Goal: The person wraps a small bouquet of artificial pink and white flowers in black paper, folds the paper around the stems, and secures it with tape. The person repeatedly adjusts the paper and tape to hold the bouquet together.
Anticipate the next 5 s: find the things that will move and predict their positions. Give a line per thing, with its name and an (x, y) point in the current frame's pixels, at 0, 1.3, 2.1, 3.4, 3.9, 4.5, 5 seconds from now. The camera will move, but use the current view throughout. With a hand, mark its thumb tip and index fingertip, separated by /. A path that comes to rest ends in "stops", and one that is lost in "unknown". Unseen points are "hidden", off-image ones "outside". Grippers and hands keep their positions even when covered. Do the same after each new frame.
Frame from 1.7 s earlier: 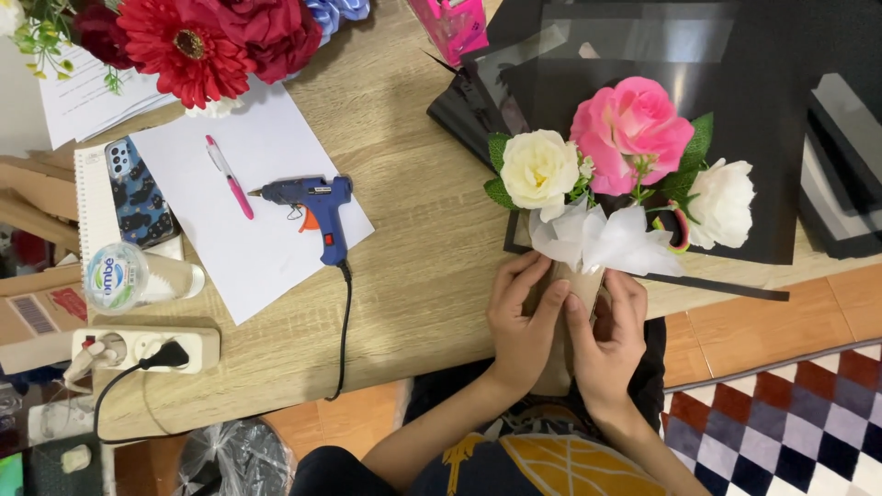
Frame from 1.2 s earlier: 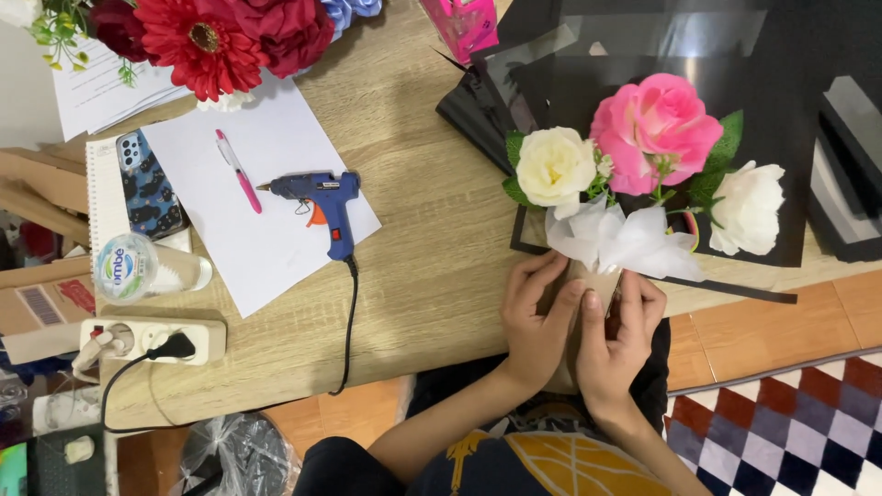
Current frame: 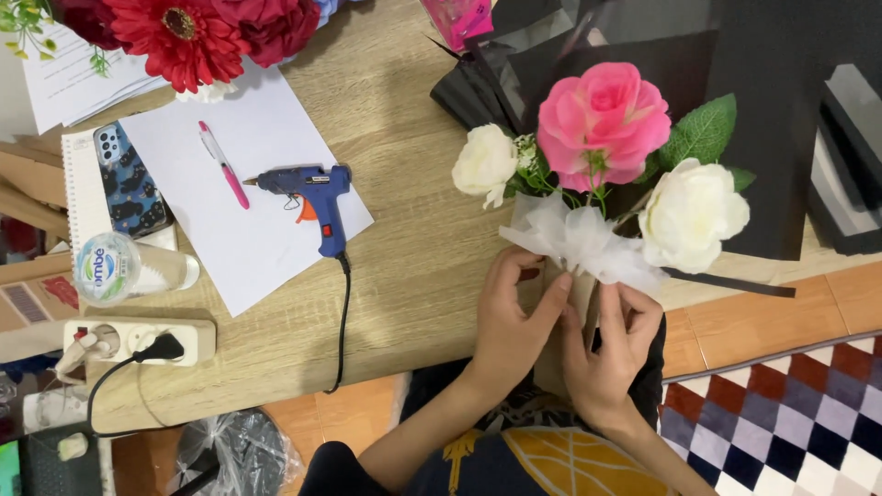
pink and white flower bouquet with black wrap: (593, 214) (657, 254) (638, 255) (627, 244) (634, 252) (630, 248) (631, 204)
left hand: (568, 281)/(553, 259) (596, 287)/(579, 243) (569, 282)/(566, 239) (568, 274)/(560, 233) (565, 280)/(563, 237) (563, 277)/(561, 236) (564, 254)/(548, 225)

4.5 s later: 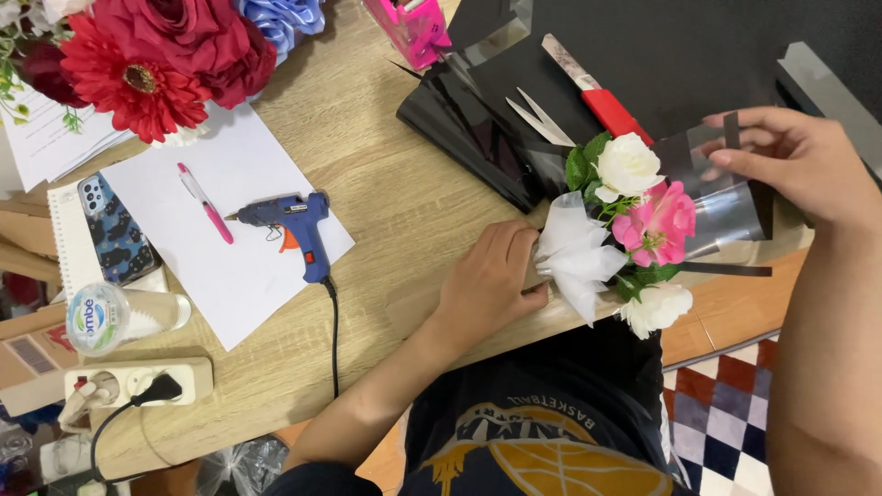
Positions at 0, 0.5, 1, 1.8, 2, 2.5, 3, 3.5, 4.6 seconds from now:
pink and white flower bouquet with black wrap: (604, 242) (593, 203) (585, 219) (587, 207) (593, 212) (517, 193) (510, 206) (630, 226) (559, 231)
left hand: (541, 278)/(533, 239) (536, 257)/(515, 231) (541, 275)/(508, 256) (542, 271)/(515, 238) (547, 272)/(520, 238) (502, 250)/(561, 217) (499, 267)/(539, 238) (608, 301)/(542, 252) (515, 295)/(488, 258)
right hand: (724, 159)/(716, 124) (852, 240)/(833, 229) (801, 243)/(780, 254) (777, 216)/(761, 223) (762, 153)/(757, 156) (613, 310)/(608, 286) (684, 298)/(678, 292) (566, 345)/(583, 291) (649, 321)/(631, 321)

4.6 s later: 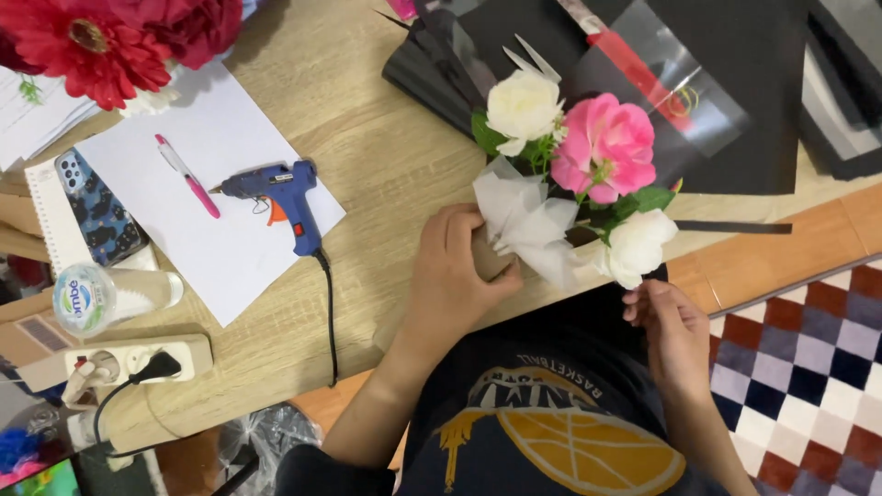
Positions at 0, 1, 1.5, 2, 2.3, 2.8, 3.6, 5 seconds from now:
pink and white flower bouquet with black wrap: (558, 193) (547, 193) (544, 185) (549, 184) (547, 186) (550, 188) (545, 189) (510, 177)
strip of clear tape: hidden (590, 358) (578, 284) (576, 283) (575, 283) (560, 291) (575, 279) hidden
left hand: (512, 263)/(482, 226) (503, 236)/(588, 223) (492, 230)/(569, 216) (504, 225)/(576, 217) (512, 231)/(586, 227) (518, 233)/(604, 218) (515, 239)/(585, 226) (524, 246)/(530, 202)
right hand: (656, 285)/(636, 286) (616, 335)/(607, 337) (580, 270)/(585, 278) (581, 272)/(585, 275) (578, 272)/(585, 274) (561, 273)/(582, 282) (584, 268)/(593, 259) (531, 381)/(547, 268)

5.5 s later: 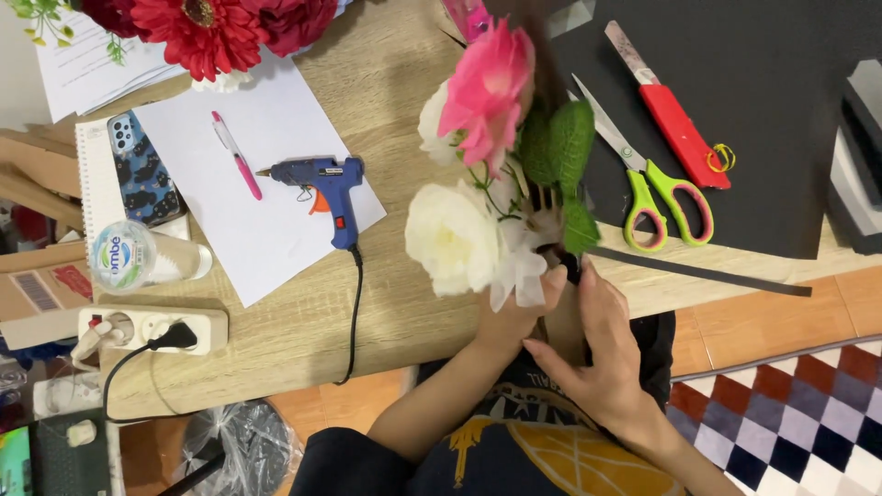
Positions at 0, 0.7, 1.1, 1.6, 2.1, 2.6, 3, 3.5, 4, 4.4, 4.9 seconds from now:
pink and white flower bouquet with black wrap: (531, 214) (422, 150) (424, 168) (475, 153) (519, 164) (513, 163) (522, 166) (515, 169) (508, 166) (510, 170) (511, 175)
pink tape dispenser: (469, 17) (469, 17) outside (586, 90) (579, 148) (587, 126) (595, 130) stops
left hand: (556, 266)/(540, 267) (452, 195)/(426, 169) (454, 211)/(435, 196) (498, 202)/(482, 184) (542, 218)/(514, 197) (535, 213)/(517, 185) (541, 215)/(518, 186) (534, 216)/(528, 209) (512, 210)/(530, 198) (530, 224)/(518, 212) (543, 231)/(524, 203)
right hand: (535, 337)/(592, 276) (512, 8)/outside outside (622, 184)/(660, 145) (611, 227)/(648, 194) (618, 219)/(643, 203) (636, 197)/(641, 208) (655, 213)/(655, 225) (655, 245)/(657, 261) (636, 243)/(637, 257) (628, 244)/(627, 255)

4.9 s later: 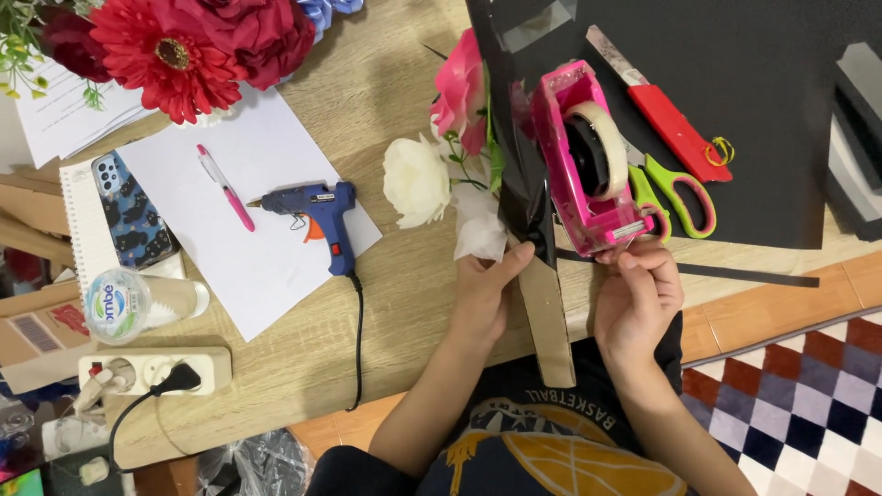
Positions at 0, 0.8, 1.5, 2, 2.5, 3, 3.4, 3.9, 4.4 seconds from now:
pink and white flower bouquet with black wrap: (499, 193) (533, 209) (536, 211) (532, 211) (530, 230) (531, 232) (530, 232) (533, 233) (542, 228)
strip of clear tape: (608, 256) (569, 295) (574, 300) (574, 299) (583, 291) stops
left hand: (535, 248)/(514, 219) (560, 277)/(544, 262) (563, 277)/(547, 238) (564, 278)/(550, 253) (576, 284)/(542, 259) (576, 285)/(543, 267) (574, 289)/(545, 277) (574, 298)/(547, 286) (574, 292)/(539, 274)
right hand: (622, 256)/(621, 267) (581, 305)/(578, 304) (588, 309)/(584, 299) (584, 312)/(588, 305) (588, 296)/(594, 287) (585, 287)/(596, 291) (577, 287)/(590, 295) (576, 289)/(592, 297) (583, 286)/(605, 302)

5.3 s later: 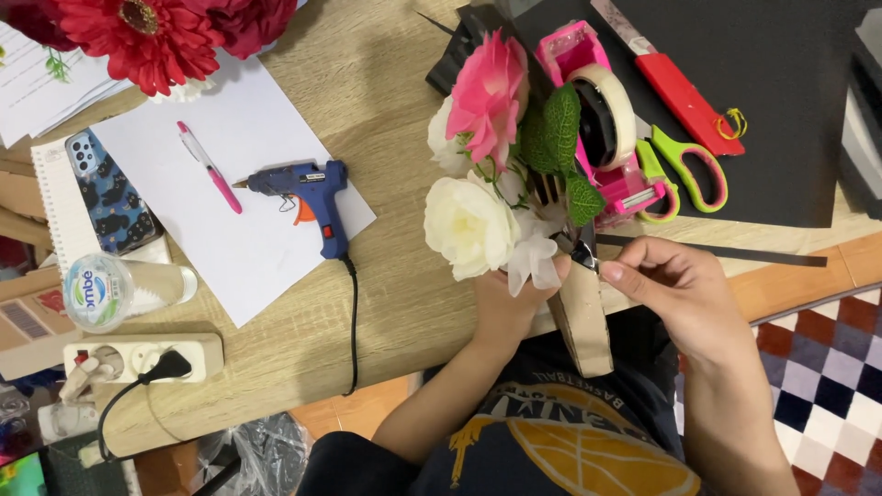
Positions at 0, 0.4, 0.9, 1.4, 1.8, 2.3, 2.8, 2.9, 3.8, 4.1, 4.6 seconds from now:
pink and white flower bouquet with black wrap: (531, 200) (529, 200) (537, 206) (517, 202) (515, 222) (532, 187) (496, 192) (502, 190) (587, 166) (565, 160) (534, 151)
left hand: (562, 264)/(529, 278) (565, 260)/(536, 263) (564, 271)/(544, 244) (535, 266)/(531, 224) (545, 276)/(515, 255) (543, 263)/(490, 214) (551, 271)/(495, 213) (553, 266)/(497, 212) (560, 264)/(525, 220) (550, 255)/(514, 209) (564, 240)/(518, 197)
right hand: (607, 270)/(619, 286) (609, 268)/(624, 289) (587, 288)/(617, 316) (614, 289)/(623, 291) (550, 325)/(588, 269) (532, 299)/(558, 239) (529, 297)/(549, 249) (529, 296)/(550, 248) (569, 286)/(607, 232) (552, 278)/(590, 221) (514, 303)/(558, 223)

